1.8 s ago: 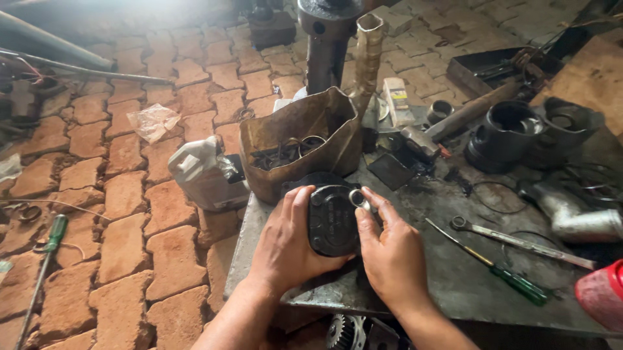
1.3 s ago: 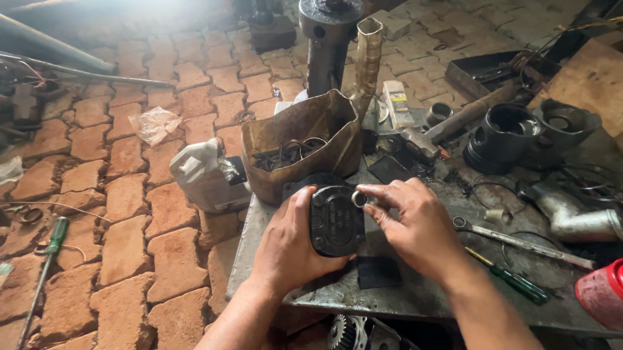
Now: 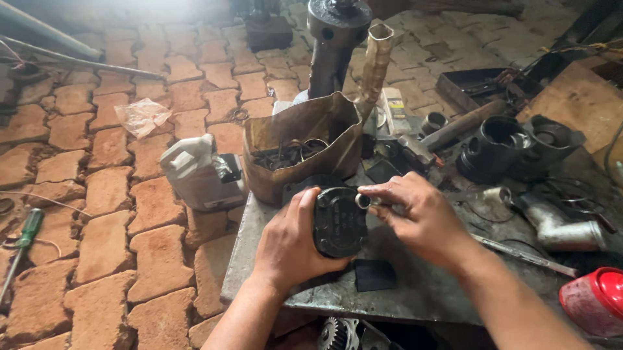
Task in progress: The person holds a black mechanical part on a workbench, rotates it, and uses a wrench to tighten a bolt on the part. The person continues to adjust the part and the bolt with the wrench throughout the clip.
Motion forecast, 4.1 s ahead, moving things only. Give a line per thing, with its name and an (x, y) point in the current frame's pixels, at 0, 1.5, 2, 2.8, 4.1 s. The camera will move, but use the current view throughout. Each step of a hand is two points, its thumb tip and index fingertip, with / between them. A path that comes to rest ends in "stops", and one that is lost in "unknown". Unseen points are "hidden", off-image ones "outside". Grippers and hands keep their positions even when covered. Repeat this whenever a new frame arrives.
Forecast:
right hand: (373, 212)/(360, 190) (363, 209)/(359, 186) (358, 211)/(357, 186) stops

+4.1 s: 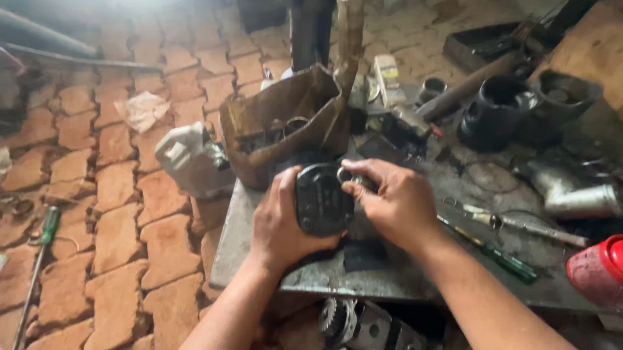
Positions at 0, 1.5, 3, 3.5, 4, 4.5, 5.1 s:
black mechanical pump housing: (321, 196) (325, 189) (328, 187) (321, 181) (329, 188) (330, 187) (324, 181)
silver offset ring wrench: (357, 180) (316, 230) (323, 231) (396, 198) (316, 228) (330, 228) (395, 198)
left hand: (339, 230)/(297, 165) (318, 223)/(296, 167) (316, 220)/(298, 166) (332, 227)/(298, 165) (317, 221)/(298, 166) (336, 226)/(302, 166) (339, 231)/(301, 165)
right hand: (348, 186)/(348, 163) (311, 238)/(314, 215) (309, 233)/(317, 210) (322, 232)/(309, 216) (310, 235)/(310, 211) (322, 237)/(320, 211) (322, 235)/(309, 213)

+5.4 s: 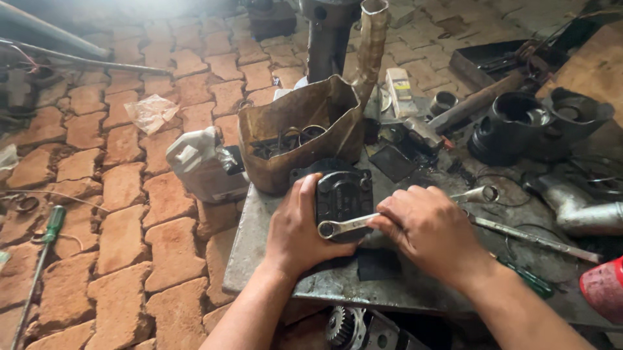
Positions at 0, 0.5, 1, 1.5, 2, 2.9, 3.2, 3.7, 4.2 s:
silver offset ring wrench: (366, 222) (355, 235) (361, 235) (350, 223) (349, 226) (359, 201) (348, 186) (349, 189) (353, 201)
right hand: (369, 224)/(383, 215) (365, 234)/(378, 241) (369, 237)/(384, 247) (363, 220)/(384, 219) (359, 223)/(376, 227) (371, 201)/(393, 210) (357, 185)/(381, 190) (357, 189)/(380, 197) (364, 206)/(373, 215)

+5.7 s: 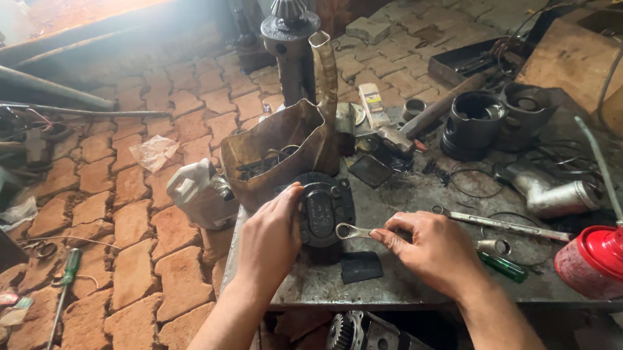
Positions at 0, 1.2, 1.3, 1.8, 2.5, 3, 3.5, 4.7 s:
left hand: (296, 208)/(298, 188) (302, 201)/(300, 184) (312, 205)/(300, 182) (325, 210)/(299, 183) (333, 218)/(303, 184) (346, 244)/(304, 181) stops
right hand: (372, 235)/(386, 230) (367, 247)/(383, 263) (366, 242)/(382, 254) (364, 247)/(371, 263) (367, 237)/(390, 261) (361, 233)/(379, 241) (363, 236)/(375, 254) (359, 244)/(380, 245)

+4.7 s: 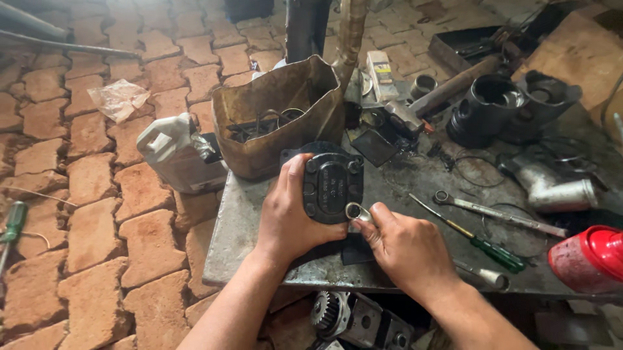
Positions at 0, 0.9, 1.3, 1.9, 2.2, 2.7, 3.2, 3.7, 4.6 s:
silver offset ring wrench: (364, 217) (351, 192) (335, 174) (335, 171) (341, 201) (349, 177) (334, 205) (350, 180) (339, 195)
right hand: (357, 222)/(377, 225) (365, 205)/(362, 194) (340, 173)/(337, 168) (339, 172)/(353, 166) (351, 214)/(362, 224) (359, 176)/(384, 188) (344, 217)/(354, 229) (361, 180)/(384, 195) (351, 206)/(369, 221)

